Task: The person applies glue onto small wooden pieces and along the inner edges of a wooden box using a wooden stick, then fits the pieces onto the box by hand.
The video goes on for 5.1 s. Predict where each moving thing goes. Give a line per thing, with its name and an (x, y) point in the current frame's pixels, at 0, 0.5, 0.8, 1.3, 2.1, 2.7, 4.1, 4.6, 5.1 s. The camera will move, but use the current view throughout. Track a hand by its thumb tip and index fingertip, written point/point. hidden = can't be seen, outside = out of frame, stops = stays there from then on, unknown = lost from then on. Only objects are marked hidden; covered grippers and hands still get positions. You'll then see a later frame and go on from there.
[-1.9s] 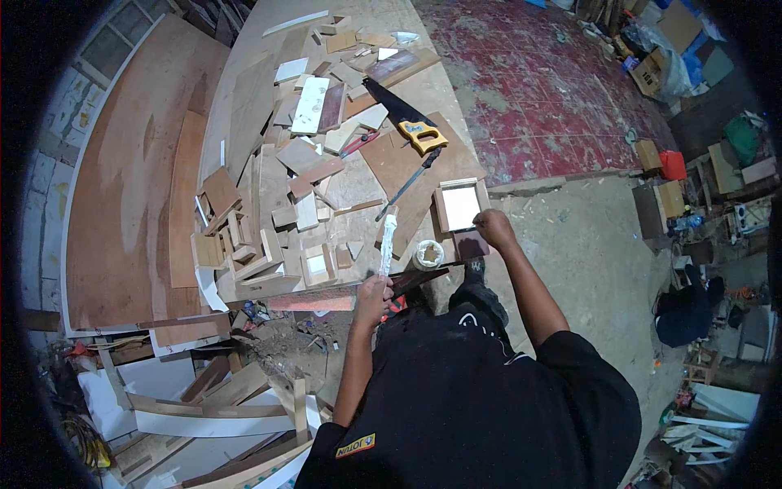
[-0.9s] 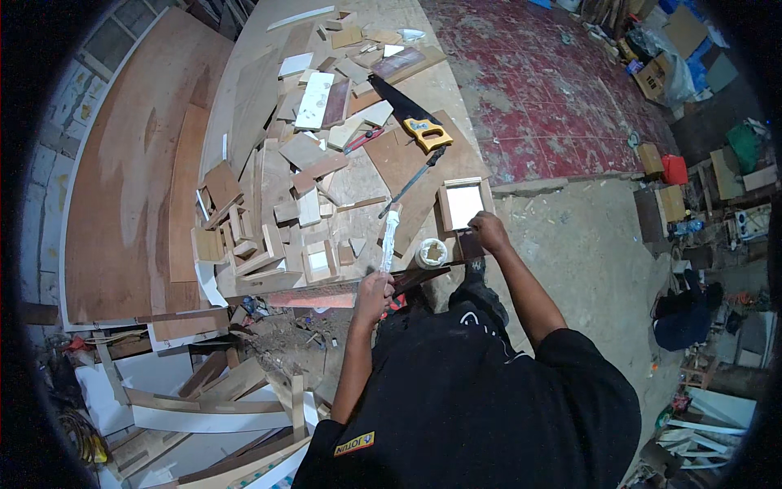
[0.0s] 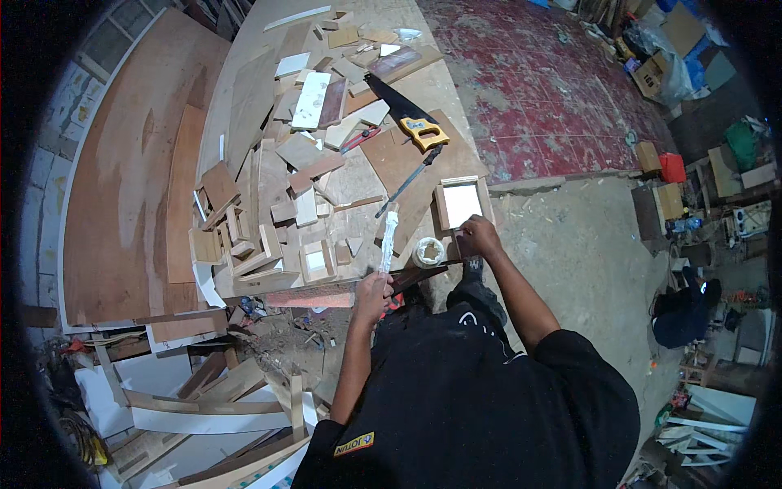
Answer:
thin wooden applicator stick: (456, 230) (455, 230) (457, 227) (460, 231) (477, 230) (482, 222) (448, 232) (477, 226) (481, 225)
right hand: (466, 233)/(464, 229) (462, 232)/(460, 229) (464, 224)/(461, 221) (468, 230)/(465, 227) (487, 226)/(485, 223) (492, 221)/(489, 218) (458, 230)/(456, 229) (490, 223)/(486, 222) (492, 226)/(490, 226)

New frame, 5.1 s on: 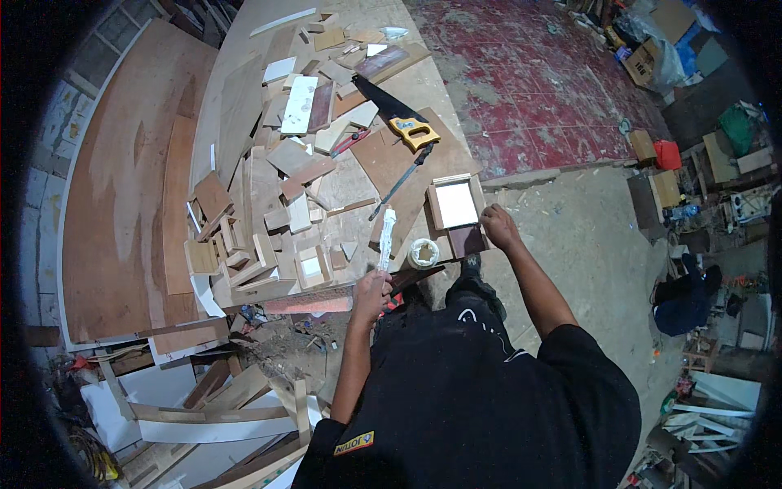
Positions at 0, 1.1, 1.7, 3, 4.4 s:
white glue jar: (423, 254) (423, 254) (423, 254) (423, 254) (306, 229)
glue-coated flat wooden stick: (386, 240) (405, 268) (408, 262) (405, 263) (281, 235)
thin wooden applicator stick: (474, 222) (472, 227) (488, 228) (487, 220) (511, 212)
left hand: (382, 273)/(388, 280) (389, 288)/(383, 298) (396, 275)/(383, 281) (420, 286)/(400, 253) (312, 244)/(297, 238)
right hand: (486, 223)/(483, 223) (485, 232)/(481, 227) (499, 235)/(497, 229) (495, 227)/(495, 221) (513, 213)/(509, 216)

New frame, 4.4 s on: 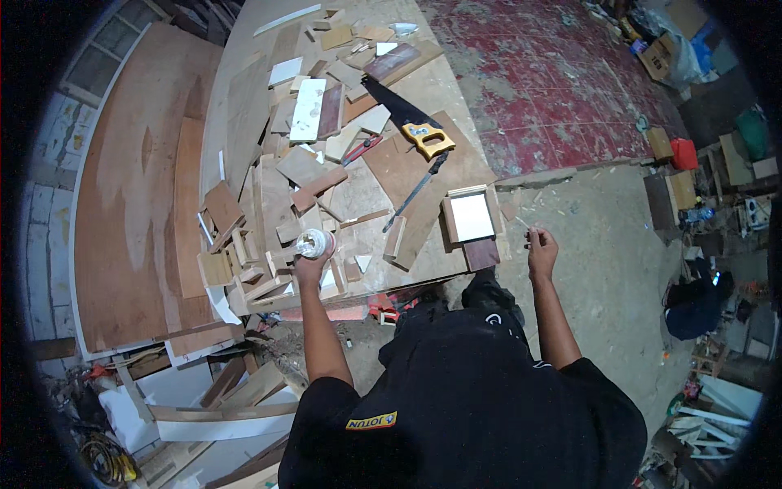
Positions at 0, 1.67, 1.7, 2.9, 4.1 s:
small wooden box with white bottom: (472, 215) (468, 211) (470, 209) (455, 170) (468, 165)
glue-coated flat wooden stick: (288, 251) (294, 275) stops
thin wooden applicator stick: (523, 224) (479, 209) (481, 208) (461, 159) (463, 165)
left hand: (321, 258)/(305, 251) (447, 226)/(431, 227) (451, 225)/(438, 226) (424, 197)/(427, 195) (431, 191)/(432, 189)
right hand: (525, 225)/(521, 227) (488, 204)/(484, 208) (489, 203)/(485, 208) (476, 160)/(473, 161) (475, 165)/(474, 168)

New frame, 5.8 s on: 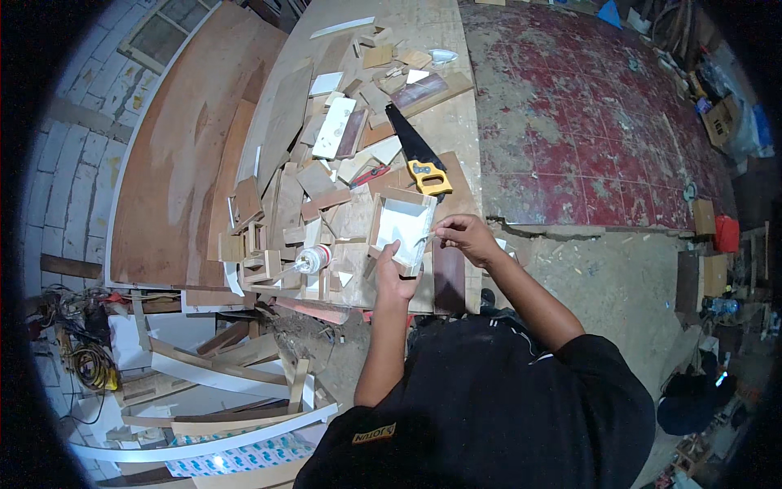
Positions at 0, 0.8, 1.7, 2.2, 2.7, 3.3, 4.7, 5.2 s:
thin wooden applicator stick: (426, 237) (431, 232) (434, 241) (423, 238) (426, 225) (429, 246) (433, 231) (435, 221)
right hand: (440, 231)/(438, 230) (441, 234)/(438, 234) (444, 242)/(441, 245) (433, 239)/(429, 247) (437, 227)/(433, 236) (438, 231)/(435, 238) (444, 226)/(443, 226) (444, 220)/(444, 222)

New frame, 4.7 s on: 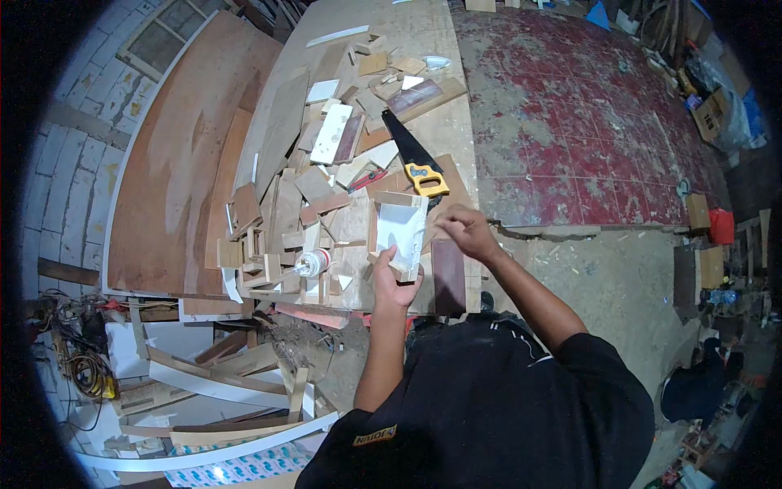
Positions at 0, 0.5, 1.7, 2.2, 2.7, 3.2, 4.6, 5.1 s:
thin wooden applicator stick: (431, 227) (433, 218) (435, 221) (447, 205) (432, 217) (432, 221) (427, 250) (419, 268)
right hand: (442, 222)/(441, 223) (442, 217)/(441, 219) (447, 221)/(445, 221) (456, 211)/(453, 212) (441, 227)/(440, 229) (442, 223)/(441, 226) (438, 247)/(434, 247) (430, 265)/(429, 267)

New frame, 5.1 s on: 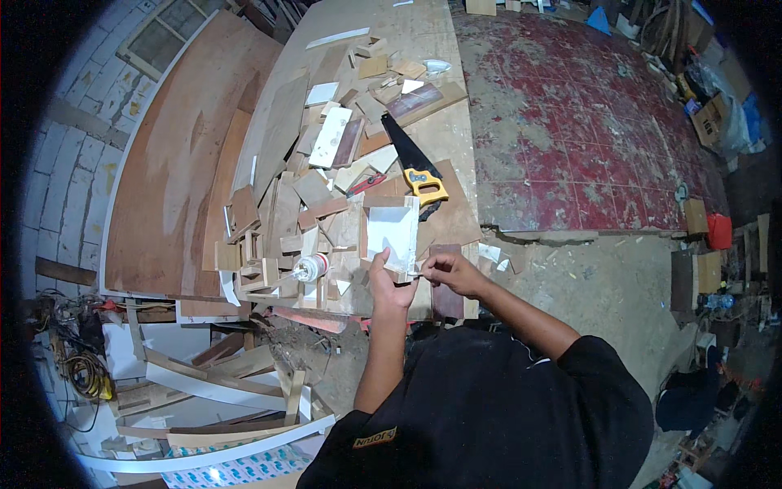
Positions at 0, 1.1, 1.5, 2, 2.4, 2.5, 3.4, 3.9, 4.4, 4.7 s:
right hand: (426, 271)/(425, 273) (442, 262)/(441, 255) (438, 268)/(435, 265) (439, 268)/(436, 268) (435, 268)/(433, 268) (438, 269)/(436, 268) (437, 264)/(437, 271) (434, 272)/(442, 275) stops

